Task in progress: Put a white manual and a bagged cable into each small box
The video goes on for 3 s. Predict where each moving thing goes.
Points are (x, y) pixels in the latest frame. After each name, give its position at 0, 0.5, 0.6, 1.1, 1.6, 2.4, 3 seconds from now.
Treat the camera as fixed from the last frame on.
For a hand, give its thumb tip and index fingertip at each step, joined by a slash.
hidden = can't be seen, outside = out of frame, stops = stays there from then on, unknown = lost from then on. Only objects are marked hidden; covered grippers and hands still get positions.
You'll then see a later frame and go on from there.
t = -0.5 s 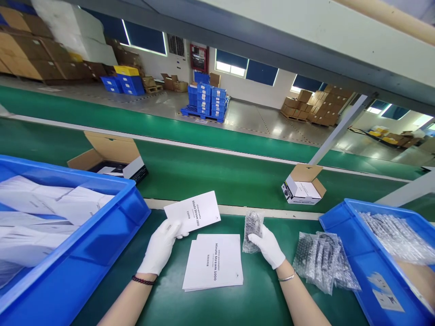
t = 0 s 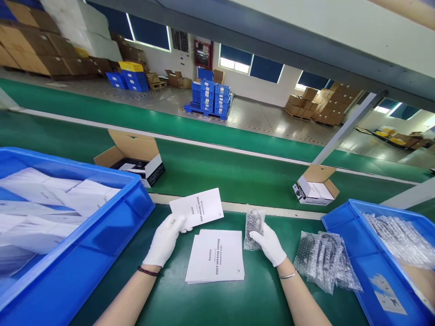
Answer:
white manual: hidden (192, 218) (184, 221) (163, 245) (170, 193) (193, 179) (210, 183)
white manual: (217, 255) (217, 255) (217, 255) (217, 255) (217, 255) (217, 255) (220, 238)
bagged black cable: (254, 229) (259, 224) (244, 208) (155, 164) (165, 174) hidden hidden
right hand: (252, 233)/(250, 220) (259, 217)/(258, 207) (244, 205)/(244, 197) (156, 161)/(157, 159) (175, 170)/(174, 168) (189, 193)/(194, 178) (234, 247)/(227, 237)

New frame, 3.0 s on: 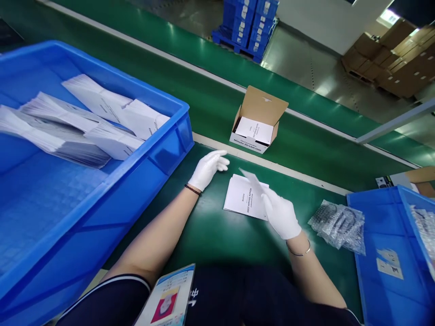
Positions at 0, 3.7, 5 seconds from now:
white manual: (254, 184) hidden (237, 160)
right hand: (267, 194)/(259, 185) (288, 180)/(283, 175) (279, 180)/(275, 175)

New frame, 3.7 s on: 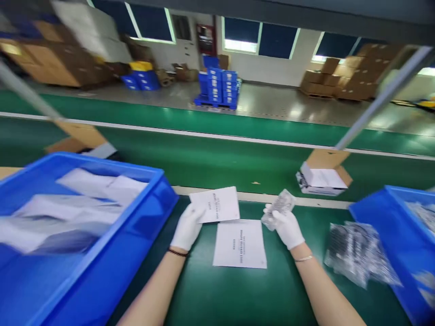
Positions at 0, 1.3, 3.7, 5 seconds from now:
white manual: hidden (214, 205) (208, 215) (203, 185)
bagged black cable: (279, 209) (272, 209) (220, 174) (198, 170)
right hand: (272, 210)/(269, 206) (265, 212)/(264, 207) (222, 180)/(221, 170) (203, 193)/(193, 192)

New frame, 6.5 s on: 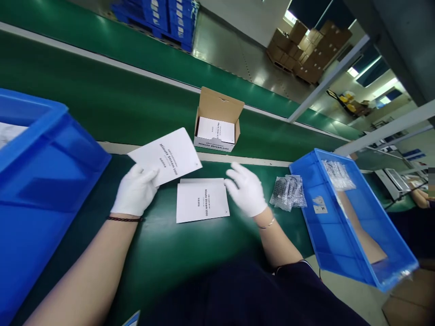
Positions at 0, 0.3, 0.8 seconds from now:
bagged black cable: hidden (284, 190) (254, 180)
right hand: (226, 181)/(226, 176) (278, 189)/(288, 189) (259, 177)/(261, 177)

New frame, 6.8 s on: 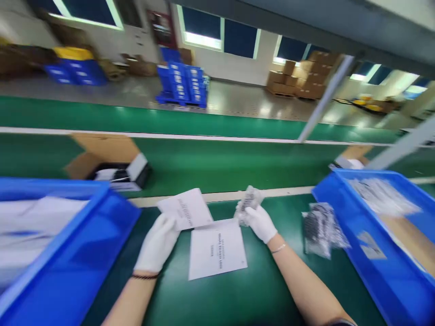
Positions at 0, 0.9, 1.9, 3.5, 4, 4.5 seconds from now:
white manual: (186, 209) (137, 233) (151, 203) (207, 182) stops
white manual: (217, 249) (217, 249) (217, 249) (193, 210) (189, 206) (185, 202)
bagged black cable: (249, 205) (135, 158) (161, 173) hidden hidden hidden
bagged black cable: hidden hidden hidden (308, 238) (311, 227) (283, 222)
left hand: (175, 216)/(175, 207) (158, 214)/(162, 209) (160, 212)/(164, 201) (181, 221)/(182, 214) unknown
right hand: (246, 208)/(242, 203) (140, 154)/(137, 150) (177, 215)/(168, 212) (223, 234)/(220, 225) (306, 227)/(324, 226) (286, 214)/(289, 213)

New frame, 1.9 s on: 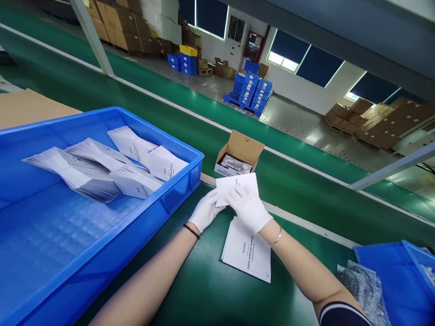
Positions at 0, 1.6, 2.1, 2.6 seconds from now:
white manual: (237, 187) (294, 195) stops
white manual: (248, 249) (240, 205) (239, 200) (238, 196)
bagged black cable: hidden (365, 303) (357, 294) (336, 268)
left hand: (223, 195)/(225, 187) (236, 210)/(235, 205) unknown
right hand: (234, 204)/(227, 197) (264, 242)/(262, 232) (344, 289)/(369, 302) (333, 261)/(332, 262)

